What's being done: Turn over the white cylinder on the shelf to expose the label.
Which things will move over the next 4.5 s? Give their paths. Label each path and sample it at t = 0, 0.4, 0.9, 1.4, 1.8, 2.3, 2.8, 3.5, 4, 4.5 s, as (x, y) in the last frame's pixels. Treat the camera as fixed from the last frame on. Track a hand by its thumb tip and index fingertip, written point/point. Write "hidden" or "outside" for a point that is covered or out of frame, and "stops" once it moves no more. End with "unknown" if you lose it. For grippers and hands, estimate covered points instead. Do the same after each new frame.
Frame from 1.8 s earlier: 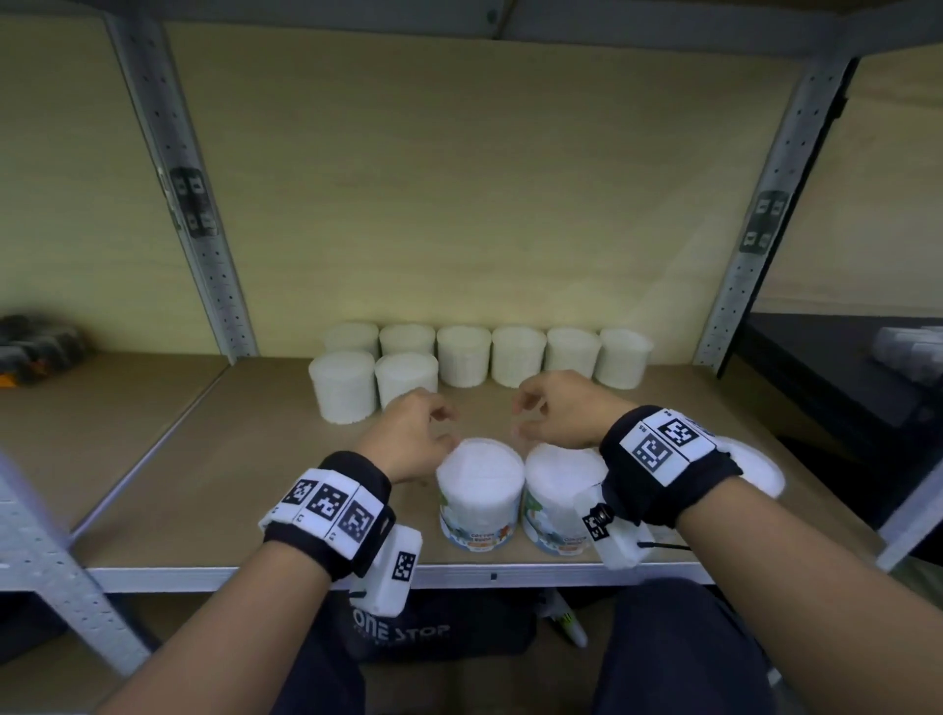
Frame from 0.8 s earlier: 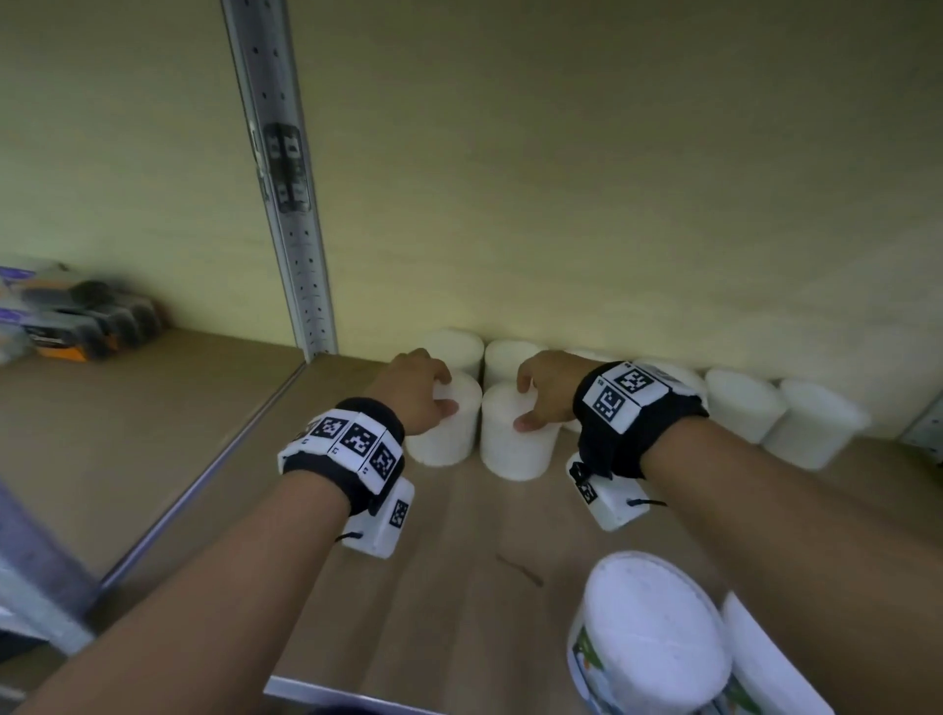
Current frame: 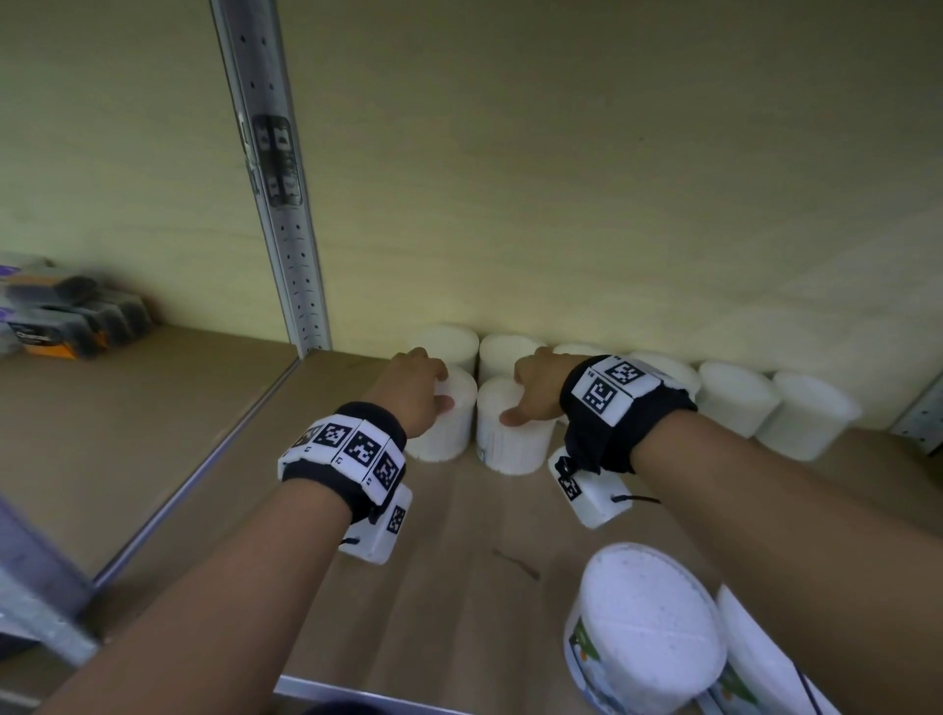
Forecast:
left hand: (451, 396)/(444, 370) (451, 395)/(443, 371) (450, 396)/(444, 373) (449, 397)/(443, 373) (450, 396)/(444, 373) (450, 399)/(444, 374) (413, 391)/(460, 381) (454, 401)/(450, 371) (462, 376)/(437, 362) (455, 397)/(447, 366)
right hand: (498, 413)/(522, 380) (502, 416)/(517, 374) (504, 403)/(504, 367) (523, 423)/(498, 382) (496, 420)/(518, 379) (509, 421)/(509, 372) (502, 411)/(517, 374) (503, 417)/(518, 379) (504, 412)/(519, 368) (505, 416)/(517, 382)

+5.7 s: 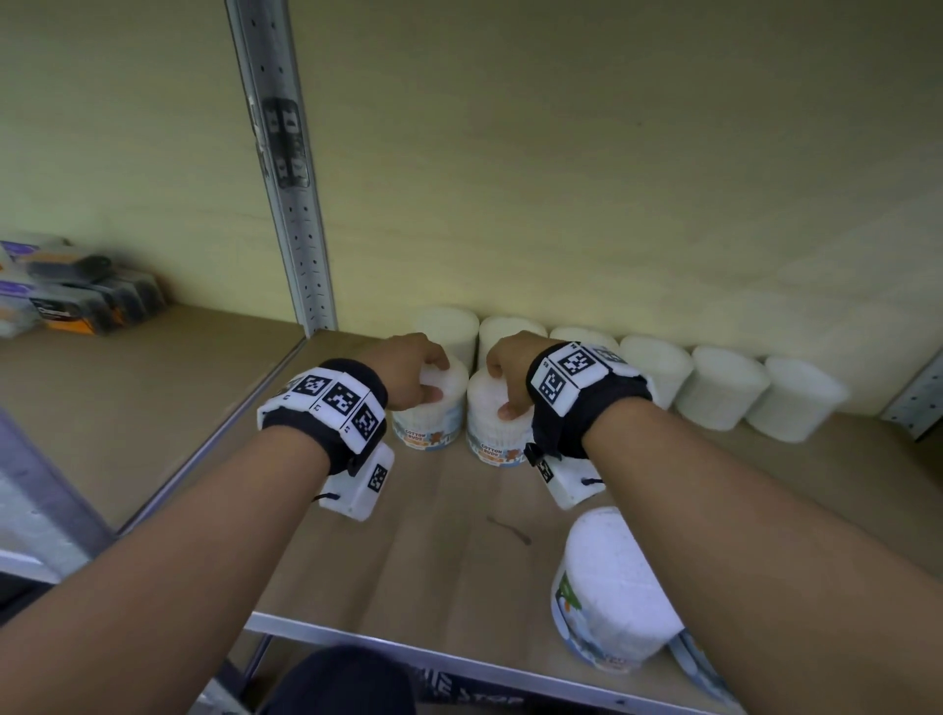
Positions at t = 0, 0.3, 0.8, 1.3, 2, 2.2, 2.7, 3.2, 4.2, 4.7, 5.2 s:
white cylindrical tub: (429, 408) (396, 455) (360, 564) (380, 613) (434, 623) (434, 623) hidden hidden hidden hidden hidden
white cylindrical tub: (500, 420) (480, 460) (474, 558) (500, 614) (518, 612) (518, 612) hidden hidden hidden hidden hidden
left hand: (445, 384)/(447, 354) (412, 434)/(418, 400) (387, 515)/(399, 469) (404, 550)/(417, 501) (558, 454)/(549, 399) (672, 416)/(659, 373) (771, 366)/(750, 339) (752, 377)/(725, 355) stops
right hand: (504, 395)/(513, 364) (469, 454)/(482, 410) (475, 545)/(474, 474) (507, 595)/(484, 507) (642, 465)/(638, 429) (753, 432)/(743, 407) (854, 380)/(852, 365) (788, 385)/(807, 376) (799, 363)/(810, 351) (797, 390)/(801, 357) (783, 380)/(801, 354)

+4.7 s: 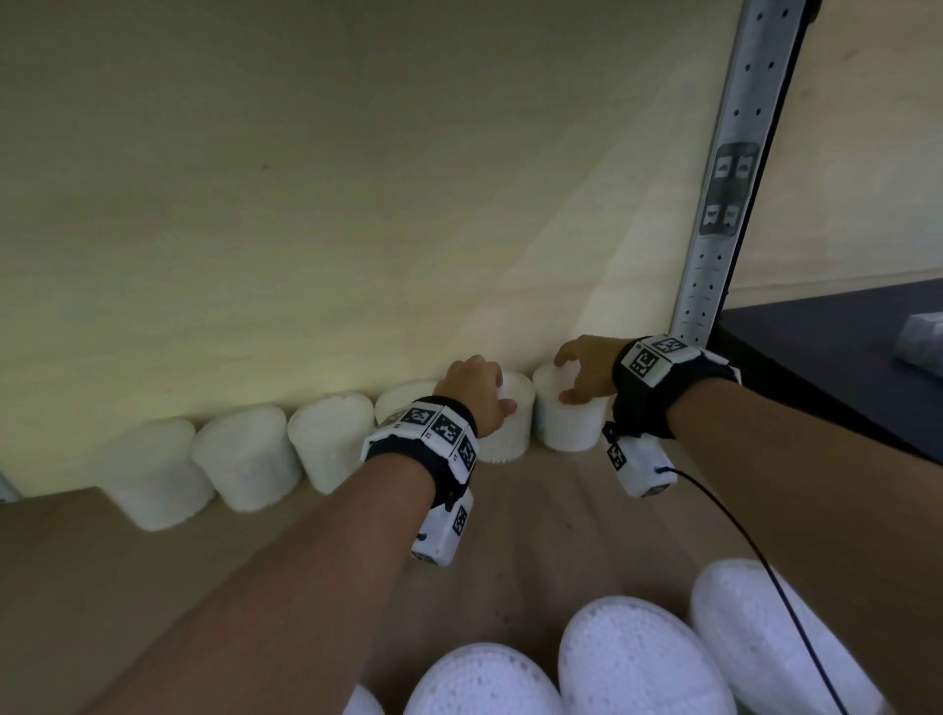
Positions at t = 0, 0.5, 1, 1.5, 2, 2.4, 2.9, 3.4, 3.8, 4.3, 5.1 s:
left hand: (513, 400)/(494, 381) (512, 400)/(494, 382) (511, 400)/(494, 383) (512, 400)/(494, 383) (514, 399)/(495, 381) (513, 400)/(495, 383) (497, 403)/(503, 381) (522, 396)/(493, 381) (492, 400)/(506, 375) (522, 389)/(491, 374) (519, 397)/(493, 378)

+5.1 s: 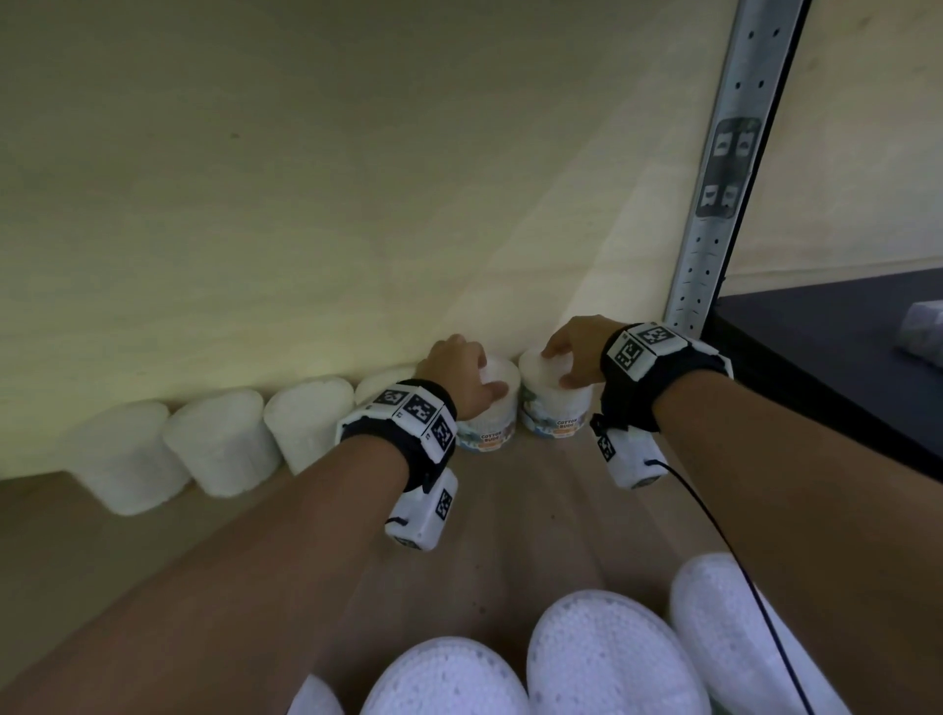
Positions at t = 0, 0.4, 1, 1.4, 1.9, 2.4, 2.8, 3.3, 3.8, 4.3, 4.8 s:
white cylindrical tub: (380, 383) (380, 383) (380, 383) (380, 383) (380, 383) (380, 383) (380, 383) (380, 383) (382, 425) (382, 424) (375, 427)
white cylindrical tub: (488, 408) (489, 409) (508, 464) (532, 520) (547, 526) (546, 542) (538, 555) stops
white cylindrical tub: (556, 395) (556, 397) (590, 457) (613, 497) (644, 527) (652, 527) (631, 517) hidden hidden hidden hidden
left hand: (505, 384)/(480, 364) (504, 386)/(480, 363) (535, 439)/(507, 413) (562, 511)/(529, 463) (570, 547)/(540, 490) (571, 532)/(538, 487) (442, 462)/(437, 429) (316, 403)/(312, 374) (321, 411)/(319, 388) stops
right hand: (559, 378)/(548, 347) (560, 381)/(549, 351) (591, 446)/(586, 405) (601, 500)/(601, 440) (642, 545)/(629, 476) (652, 520)/(631, 463) (556, 428)/(541, 417) (408, 384)/(420, 365) (377, 407)/(406, 379) (390, 407)/(405, 379) (363, 392)/(405, 393)

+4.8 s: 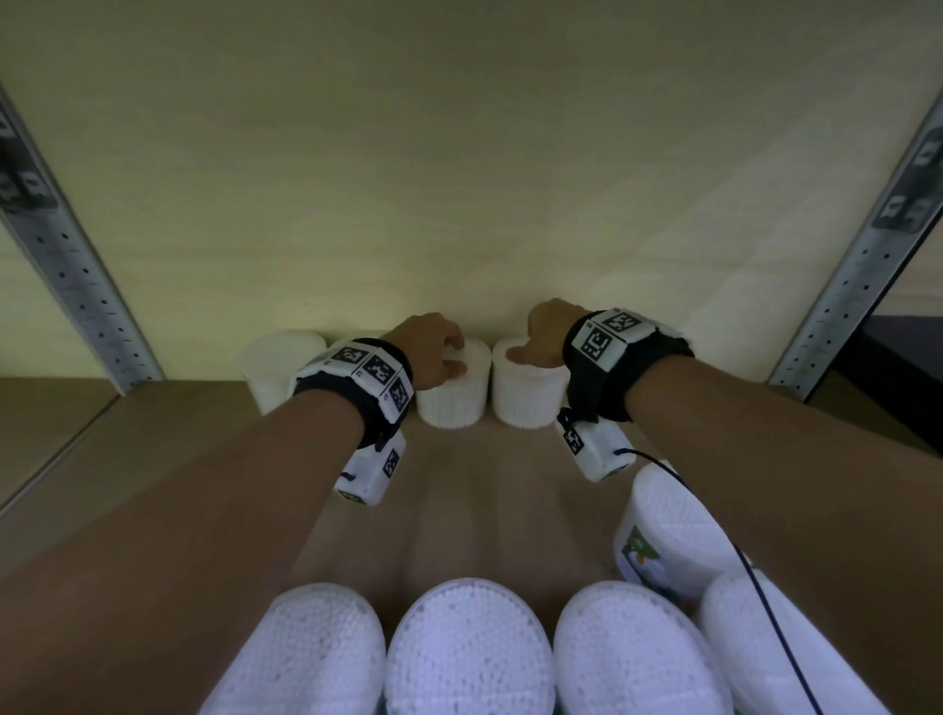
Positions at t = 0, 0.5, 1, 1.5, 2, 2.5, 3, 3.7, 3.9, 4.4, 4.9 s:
left hand: (464, 364)/(458, 342) (464, 363)/(458, 342) (463, 363)/(457, 343) (464, 364)/(458, 345) (464, 364)/(458, 345) (464, 365)/(459, 346) (464, 365)/(459, 346) (438, 365)/(466, 351) (445, 347)/(464, 336) (472, 360)/(453, 340) (454, 349)/(473, 332)
right hand: (505, 353)/(542, 360) (520, 368)/(532, 341) (516, 354)/(537, 338) (540, 369)/(522, 338) (505, 362)/(536, 340) (543, 370)/(517, 339) (513, 367)/(534, 345) (522, 373)/(522, 337) stops

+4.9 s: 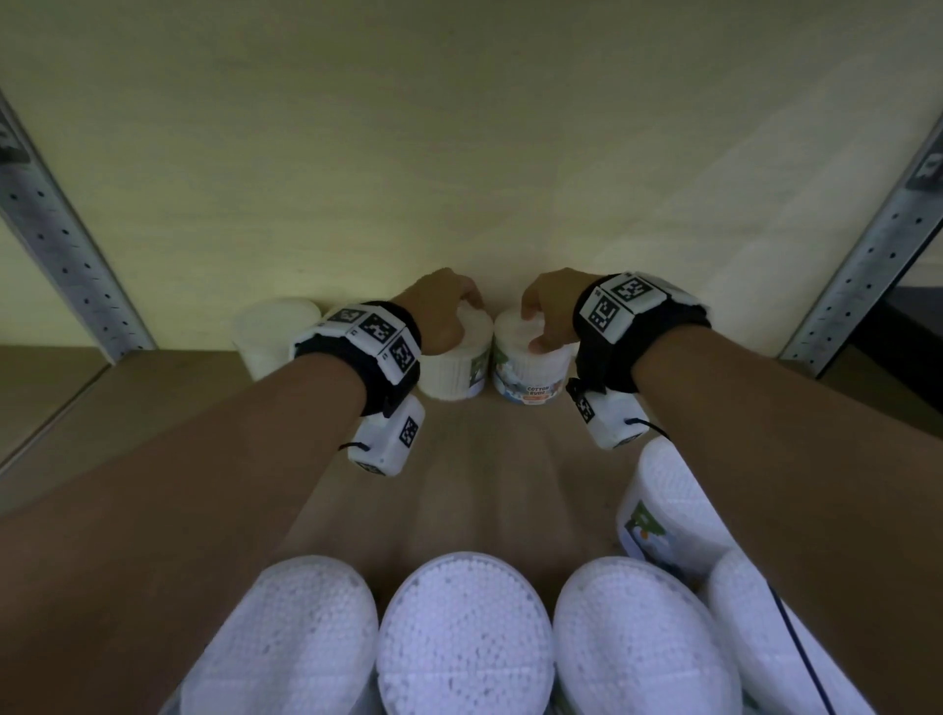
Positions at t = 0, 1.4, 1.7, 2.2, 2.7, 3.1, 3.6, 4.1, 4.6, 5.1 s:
white cylindrical tub: (271, 333) (271, 333) (271, 333) (271, 333) (271, 333) (271, 333) (271, 333) (271, 333) (271, 333) (274, 358)
white cylindrical tub: (349, 324) (349, 324) (349, 324) (349, 324) (349, 324) (349, 324) (349, 324) (349, 324) (349, 324) (348, 357)
white cylindrical tub: (455, 357) (454, 360) (452, 360) (454, 364) (455, 433) (452, 487) (459, 509) (448, 510) stops
white cylindrical tub: (530, 360) (530, 361) (531, 361) (532, 363) (541, 436) (551, 483) (564, 504) (560, 522) stops
left hand: (455, 319)/(476, 302) (471, 331)/(458, 303) (448, 336)/(470, 308) (456, 343)/(475, 314) (462, 414)/(484, 373) (460, 497)/(485, 432) (459, 536)/(490, 463) (320, 413)/(327, 354) (260, 330)/(259, 300) (284, 334)/(281, 311)
right hand: (523, 344)/(530, 312) (524, 344)/(529, 313) (524, 347)/(529, 313) (524, 353)/(530, 315) (557, 408)/(543, 373) (527, 489)/(554, 435) (559, 541)/(560, 463) (485, 397)/(484, 389) (351, 325)/(375, 310) (342, 339)/(380, 313)

